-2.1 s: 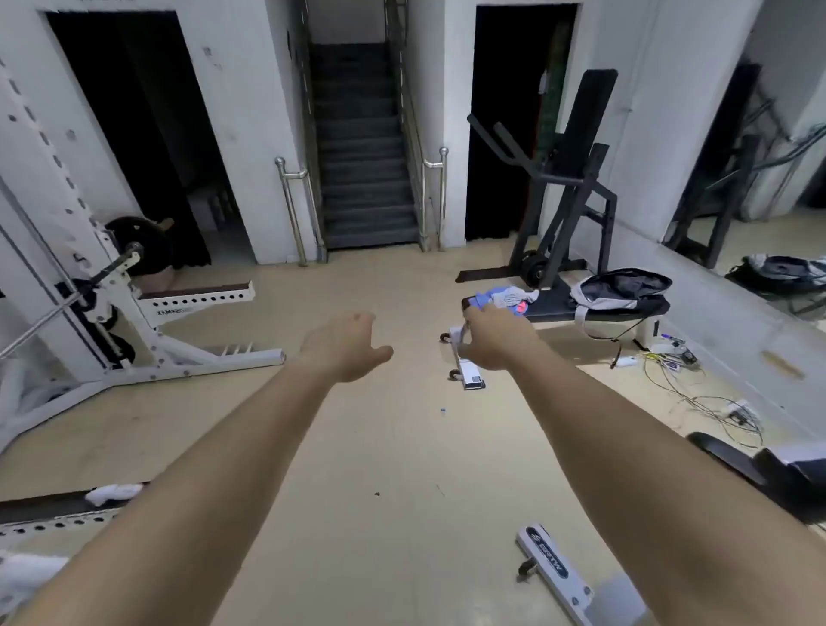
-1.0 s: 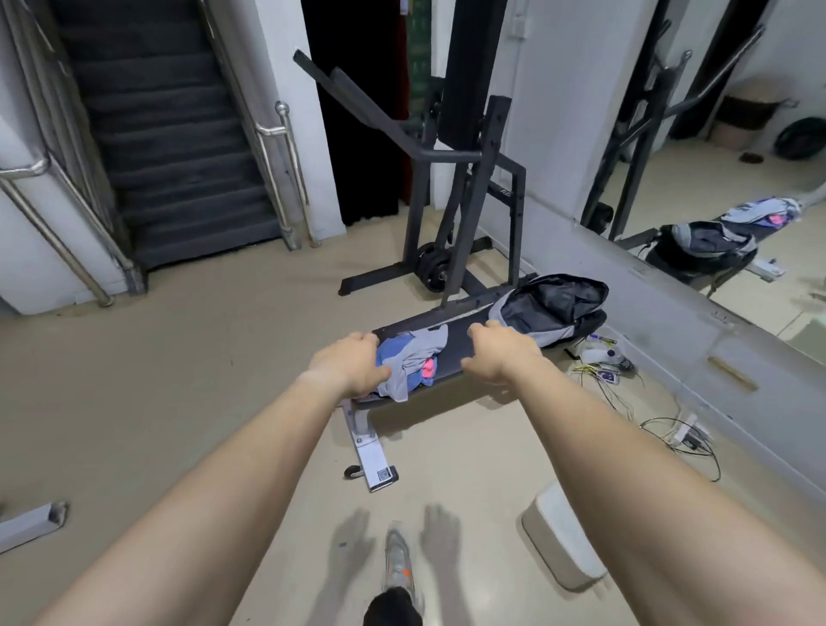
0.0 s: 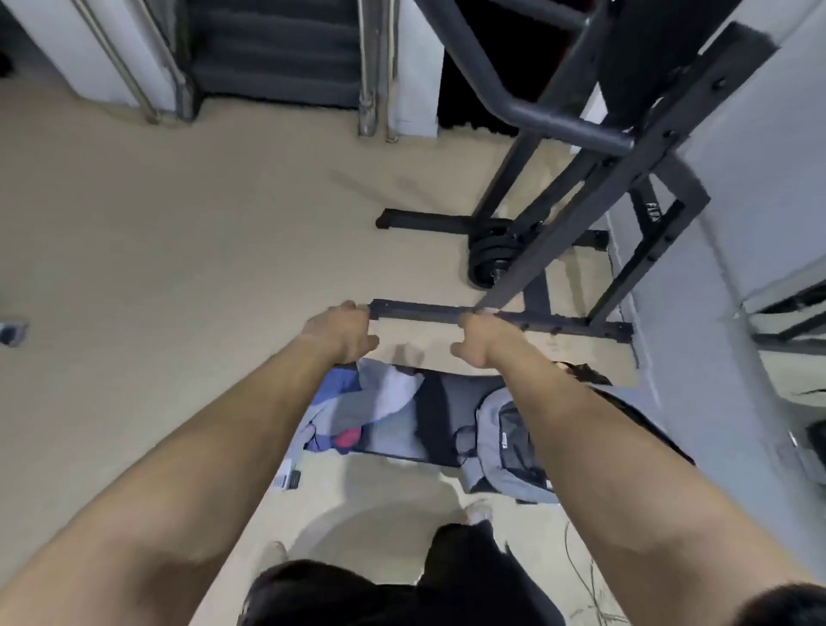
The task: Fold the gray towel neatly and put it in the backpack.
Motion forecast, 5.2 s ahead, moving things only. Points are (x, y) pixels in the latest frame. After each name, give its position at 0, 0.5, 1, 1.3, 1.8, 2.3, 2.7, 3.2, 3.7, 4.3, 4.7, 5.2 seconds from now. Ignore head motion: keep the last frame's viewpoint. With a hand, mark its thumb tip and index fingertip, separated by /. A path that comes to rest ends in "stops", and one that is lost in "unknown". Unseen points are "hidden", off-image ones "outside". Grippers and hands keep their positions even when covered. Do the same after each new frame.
gray towel: (361, 401) (361, 401) (361, 401) (364, 403) (383, 407) (424, 439) (435, 458) (434, 443) (417, 426) (430, 436) (415, 435) (422, 433)
left hand: (374, 336)/(363, 315) (346, 391)/(339, 376) (365, 388)/(358, 376) (378, 386)/(370, 381) (394, 394)/(387, 393) (363, 434)/(366, 432) (347, 435)/(351, 433) (381, 405)/(381, 405) (392, 435)/(390, 421) (427, 440)/(429, 439) (405, 435)/(407, 435) (420, 431)/(425, 424)
right hand: (455, 347)/(465, 325) (434, 358)/(440, 343) (400, 395)/(394, 378) (388, 392)/(385, 389) (413, 390)/(415, 391) (472, 395)/(474, 397) (496, 417)/(499, 420) (490, 389)/(494, 391) (450, 426)/(446, 419) (432, 445)/(428, 430) (422, 422)/(422, 422) (423, 414)/(422, 414)

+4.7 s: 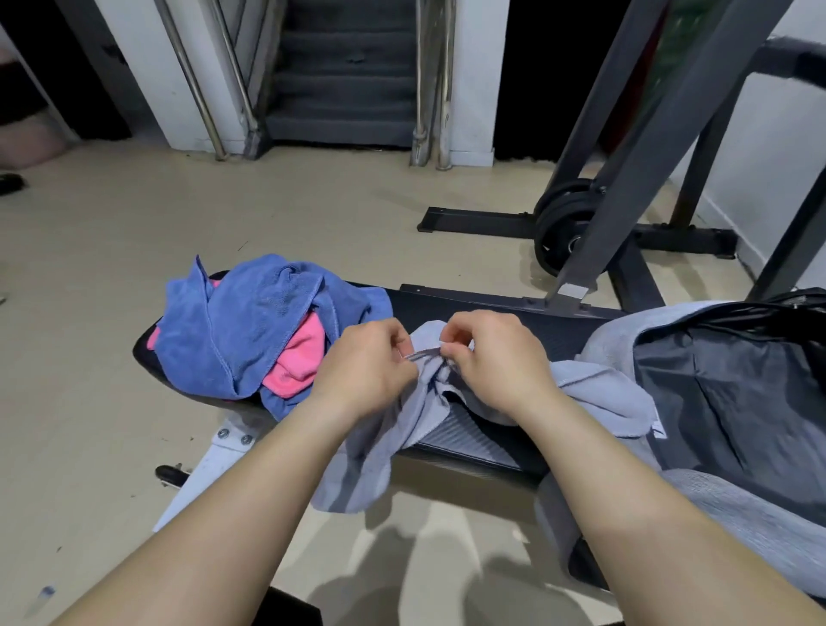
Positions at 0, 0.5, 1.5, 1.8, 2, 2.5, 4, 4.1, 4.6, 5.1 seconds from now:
gray towel: (429, 381) (445, 383) (459, 375) (451, 371) (441, 378) (433, 393) (452, 422) (455, 418) (522, 392) (545, 322)
left hand: (403, 365)/(407, 363) (439, 367)/(452, 352) (418, 406)/(433, 389) (409, 384)/(426, 377) (428, 402)/(419, 381) (435, 411)/(436, 396) (494, 395)/(475, 389) (492, 393)/(476, 390) (452, 346)/(449, 350) (428, 413)/(413, 415)
right hand: (445, 340)/(444, 341) (450, 330)/(446, 328) (471, 398)/(471, 375) (479, 379)/(491, 379) (463, 378)/(468, 362) (455, 401)/(452, 370) (474, 403)/(484, 395) (476, 398)/(485, 393) (533, 224)/(534, 228) (616, 68)/(613, 78)

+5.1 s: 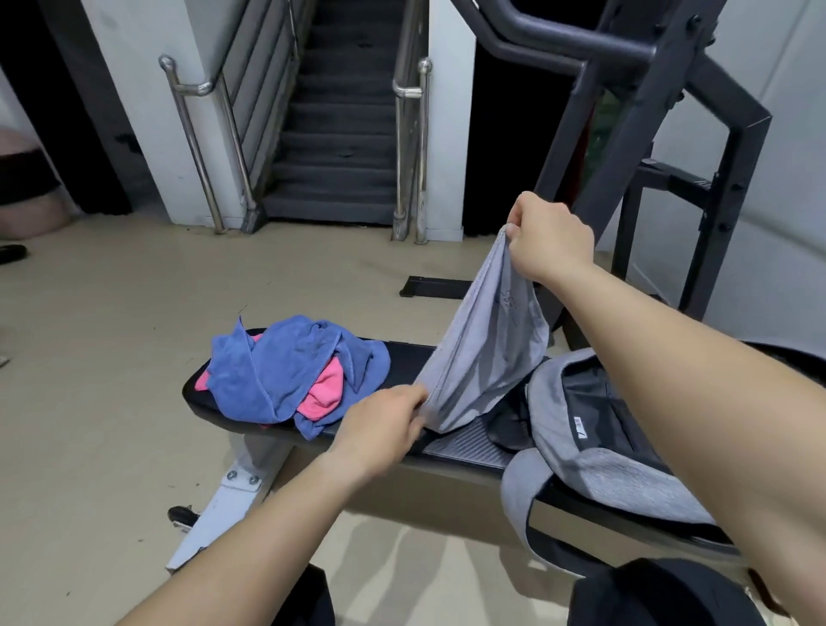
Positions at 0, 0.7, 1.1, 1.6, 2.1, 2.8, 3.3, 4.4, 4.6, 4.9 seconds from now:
gray towel: (488, 346) (437, 362) (429, 345) (433, 377) (424, 326) (429, 372) (428, 383) (424, 417) (434, 415) (407, 417)
left hand: (425, 410)/(415, 411) (332, 328)/(337, 298) (299, 278)/(308, 276) (323, 278)/(322, 279) (324, 265)/(327, 267) (347, 287)/(348, 289) (350, 331)/(352, 333) (343, 451)/(342, 451) (395, 441)/(380, 435) (496, 426)/(481, 408)
right hand: (517, 218)/(516, 222) (549, 272)/(551, 277) (550, 257)/(547, 270) (544, 263)/(542, 271) (534, 259)/(528, 264) (519, 288)/(511, 290) (510, 332)/(503, 335) (506, 424)/(505, 408) (502, 417)/(505, 402) (491, 410)/(494, 395)

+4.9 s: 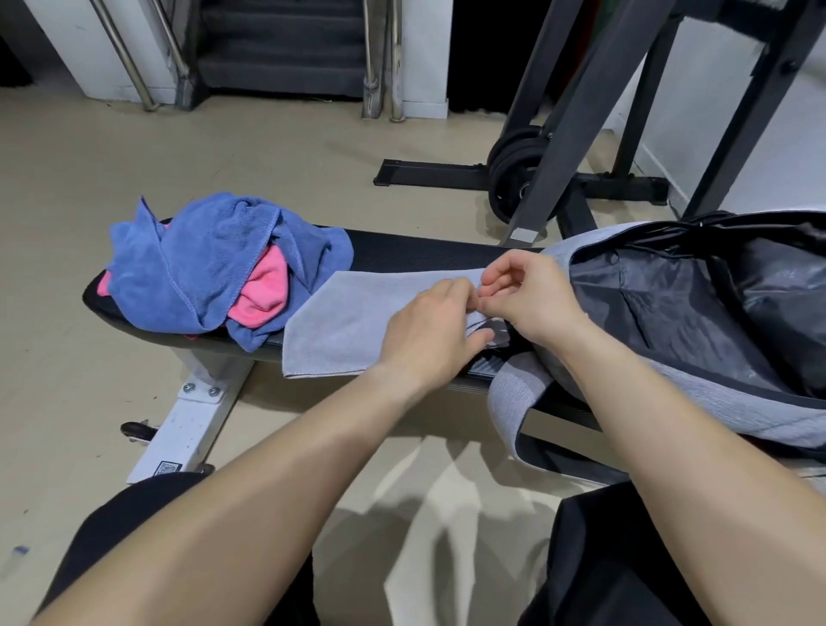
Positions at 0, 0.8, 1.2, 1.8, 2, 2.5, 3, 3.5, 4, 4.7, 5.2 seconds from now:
gray towel: (374, 320) (381, 319) (377, 319) (382, 320) (383, 321) (385, 324) (368, 321) (419, 323) (409, 234) (423, 190) (421, 242)
left hand: (490, 328)/(470, 306) (490, 313)/(474, 310) (487, 313)/(472, 312) (491, 313)/(487, 308) (494, 315)/(494, 311) (503, 305)/(504, 308) (473, 298)/(474, 297) (417, 303)/(425, 300) (347, 101)/(362, 92) outside (320, 113)/(323, 110)
right hand: (483, 309)/(488, 289) (516, 343)/(507, 326) (500, 326)/(509, 317) (505, 323)/(512, 313) (504, 320)/(513, 308) (512, 311)/(509, 307) (534, 291)/(529, 279) (489, 298)/(492, 302) (536, 148)/(519, 140) (524, 9)/outside (494, 99)/(488, 118)

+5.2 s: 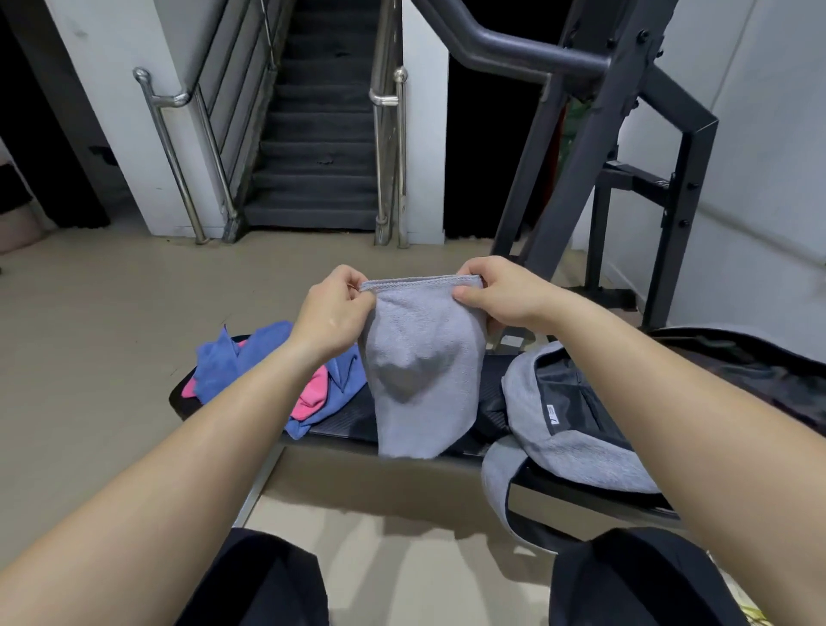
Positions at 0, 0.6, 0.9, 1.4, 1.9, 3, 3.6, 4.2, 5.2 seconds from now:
gray towel: (422, 361) (416, 395) (410, 377) (416, 380) (408, 380) (401, 377) (406, 378) (408, 384) (414, 393)
left hand: (366, 294)/(368, 293) (379, 322)/(376, 320) (381, 313)/(383, 310) (404, 382)/(404, 359) (387, 418)/(399, 405) (372, 383)/(374, 383) (387, 394)/(382, 393) (386, 409)/(384, 403) (403, 442)/(403, 427)
right hand: (458, 289)/(456, 296) (445, 321)/(451, 324) (447, 315)/(448, 318) (441, 345)/(442, 345) (449, 384)/(438, 369) (418, 399)/(416, 392) (415, 399)/(420, 393) (419, 409)/(425, 403) (449, 432)/(439, 431)

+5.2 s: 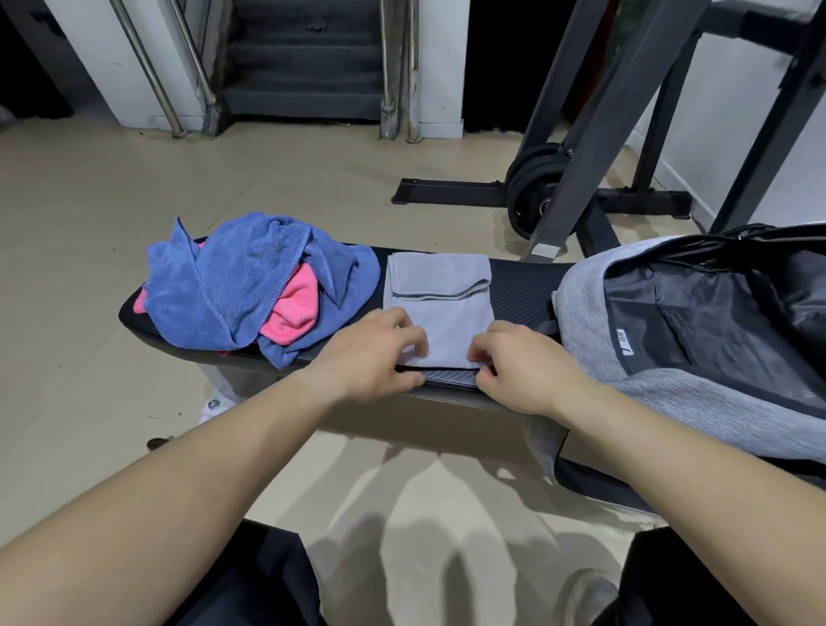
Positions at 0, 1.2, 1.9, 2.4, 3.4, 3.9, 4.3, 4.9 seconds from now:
gray towel: (439, 310) (440, 301) (437, 331) (439, 329) (431, 334) (435, 346) (441, 343) (438, 333)
left hand: (423, 374)/(423, 354) (408, 237)/(419, 226) (392, 349)/(402, 342) (414, 358)/(402, 358) (425, 324)/(429, 289) (424, 324)/(389, 307) (434, 330)/(395, 295) (406, 312)/(410, 293)
right hand: (487, 363)/(471, 360) (485, 227)/(483, 223) (486, 356)/(479, 353) (475, 351)/(470, 359) (437, 332)/(449, 291) (456, 324)/(475, 309) (457, 338)/(466, 316) (465, 316)/(484, 294)

